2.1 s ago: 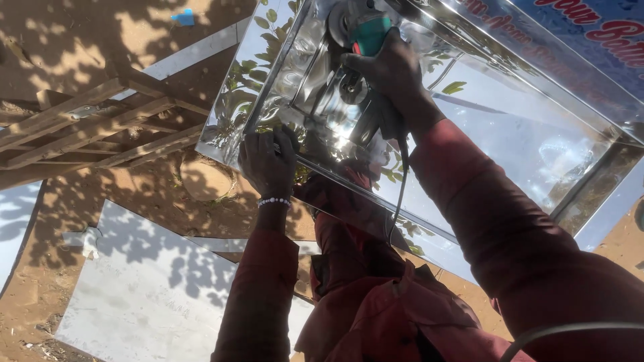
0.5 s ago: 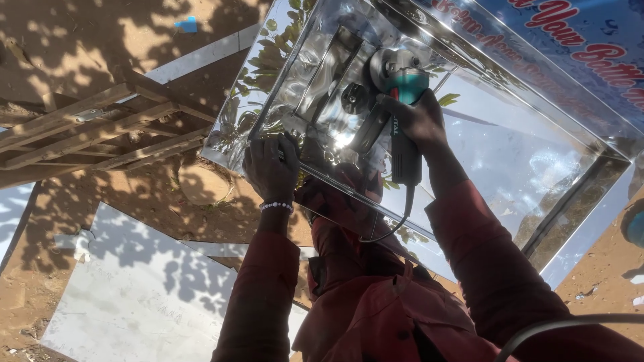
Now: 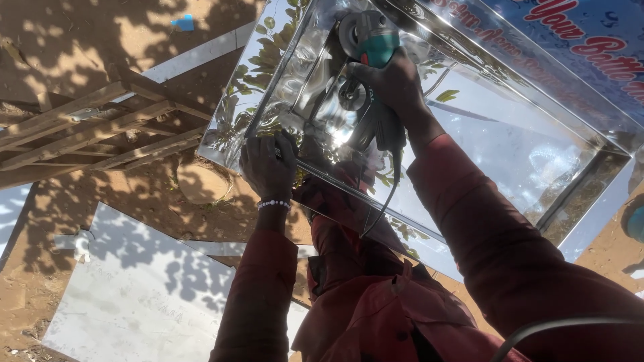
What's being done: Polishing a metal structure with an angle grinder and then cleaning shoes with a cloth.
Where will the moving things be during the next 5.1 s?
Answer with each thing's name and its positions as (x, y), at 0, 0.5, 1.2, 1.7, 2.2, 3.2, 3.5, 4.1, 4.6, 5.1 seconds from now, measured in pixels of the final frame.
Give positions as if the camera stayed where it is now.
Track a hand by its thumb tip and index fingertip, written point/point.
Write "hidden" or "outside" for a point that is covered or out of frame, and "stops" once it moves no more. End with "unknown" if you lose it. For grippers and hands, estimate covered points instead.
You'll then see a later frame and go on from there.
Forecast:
teal and black angle grinder: (380, 56) (411, 70) (405, 70) (414, 91) (421, 83) (398, 135) (384, 159) (367, 155) (392, 164) (365, 147)
right hand: (350, 71)/(378, 51) (380, 75)/(395, 68) (373, 80)/(381, 66) (385, 107)/(400, 91) (376, 87)/(405, 79) (369, 151)/(399, 136) (360, 175)/(388, 156) (339, 173)/(354, 157) (382, 183)/(402, 156) (359, 169)/(374, 131)

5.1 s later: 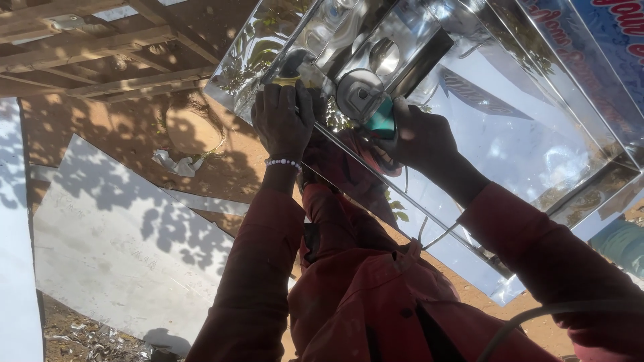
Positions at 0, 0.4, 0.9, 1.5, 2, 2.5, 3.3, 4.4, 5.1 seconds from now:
teal and black angle grinder: (381, 121) (371, 96) (359, 100) (370, 102) (373, 119) (380, 103) (383, 112) (390, 127) (401, 115)
left hand: (296, 82)/(295, 103) (296, 81)/(295, 102) (296, 81)/(294, 102) (297, 81)/(293, 101) (296, 79)/(293, 98) (298, 76)/(294, 89) (296, 76)/(292, 94) (293, 75)/(287, 77) (294, 78)/(289, 77)
right hand: (370, 143)/(393, 105) (356, 133)/(373, 83) (351, 136)/(368, 125) (359, 141)/(380, 96) (359, 144)/(385, 111) (368, 132)/(393, 96) (368, 133)/(401, 98) (376, 142)/(406, 120) (379, 130)/(411, 112)

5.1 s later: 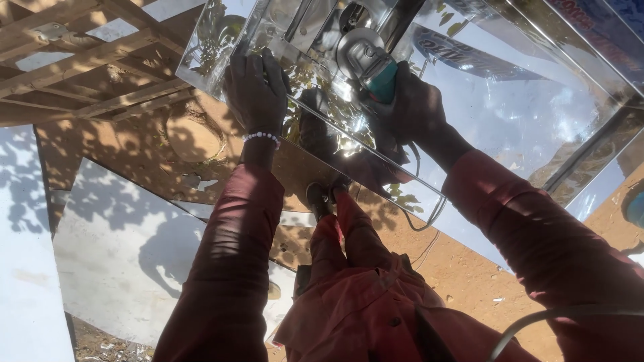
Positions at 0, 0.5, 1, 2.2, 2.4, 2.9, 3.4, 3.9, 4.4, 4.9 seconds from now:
teal and black angle grinder: (380, 82) (362, 76) (337, 75) (342, 71) (342, 81) (334, 67) (332, 52) (338, 74) (346, 63) (331, 52)
left hand: (265, 54)/(263, 57) (265, 54)/(265, 62) (263, 55)/(265, 66) (262, 59)/(264, 69) (262, 58)/(263, 69) (262, 58)/(264, 75) (259, 62)/(260, 70) (261, 59)/(261, 75) (261, 56)/(262, 71) (253, 61)/(261, 64)
right hand: (360, 100)/(391, 78) (350, 101)/(372, 61) (340, 86)/(341, 50) (353, 94)/(347, 61) (334, 106)/(340, 63) (353, 58)/(329, 44) (311, 76)/(343, 43) (308, 79)/(341, 66) (305, 93)/(331, 76) (310, 80)/(335, 45)

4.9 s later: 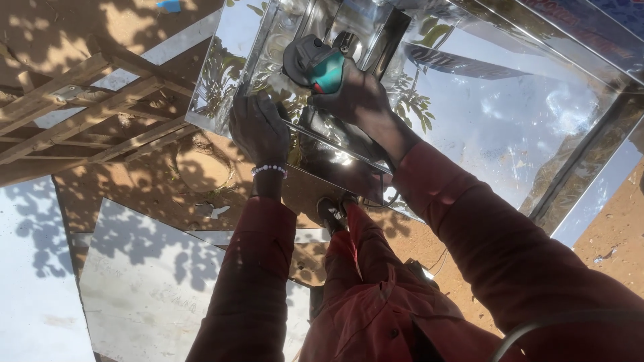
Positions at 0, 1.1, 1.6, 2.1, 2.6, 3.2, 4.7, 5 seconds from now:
teal and black angle grinder: (329, 74) (339, 103) (344, 110) (352, 105) (361, 98) (359, 113) (376, 110) (388, 88)
left hand: (258, 95)/(264, 95) (260, 92)/(266, 103) (258, 92)/(263, 104) (259, 90)/(264, 103) (258, 91)/(264, 103) (257, 90)/(262, 104) (255, 93)/(253, 85) (252, 91)/(251, 80)
right hand: (312, 103)/(332, 67) (326, 109)/(320, 88) (329, 137)/(353, 110) (335, 131)/(362, 103) (337, 122)/(367, 99) (343, 138)/(369, 111) (366, 138)/(376, 104) (372, 117)/(389, 83)

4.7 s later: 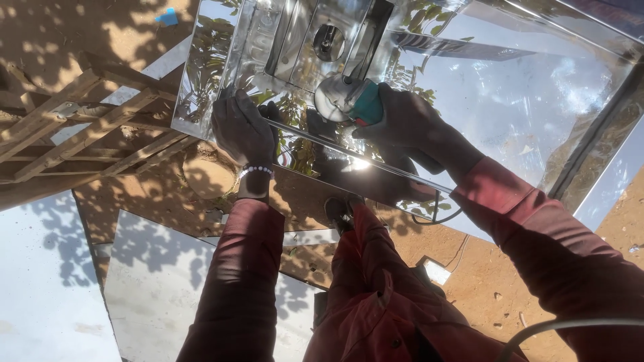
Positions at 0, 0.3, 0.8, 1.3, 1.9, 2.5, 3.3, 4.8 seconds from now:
teal and black angle grinder: (366, 105) (376, 80) (371, 88) (371, 81) (367, 92) (385, 64) (369, 95) (386, 30)
left hand: (238, 96)/(239, 89) (237, 94)/(237, 83) (237, 91)/(241, 91) (237, 94)/(237, 89) (238, 92)/(244, 98) (237, 95)/(237, 87) (238, 96)/(244, 97) (240, 97)/(248, 100)
right hand: (358, 134)/(367, 98) (362, 112)/(378, 75) (355, 118)/(372, 80) (362, 109)/(381, 74) (352, 124)/(373, 90) (366, 94)/(377, 54) (358, 123)/(375, 89) (366, 59)/(391, 38)

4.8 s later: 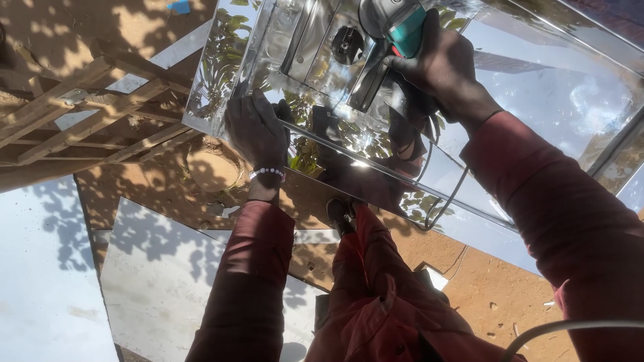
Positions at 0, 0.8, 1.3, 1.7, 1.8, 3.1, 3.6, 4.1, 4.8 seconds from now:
teal and black angle grinder: (408, 33) (386, 25) (381, 22) (380, 14) (379, 11) outside outside outside outside
left hand: (254, 93)/(261, 96) (252, 91)/(257, 94) (254, 91)/(260, 94) (264, 89)/(257, 92) (254, 91)/(259, 94) (269, 88)/(260, 91) (255, 100)/(259, 101) (263, 93)/(254, 91) (257, 102)/(264, 108)
right hand: (384, 62)/(411, 41) (374, 51)/(395, 7) (382, 33)/(409, 9) unknown

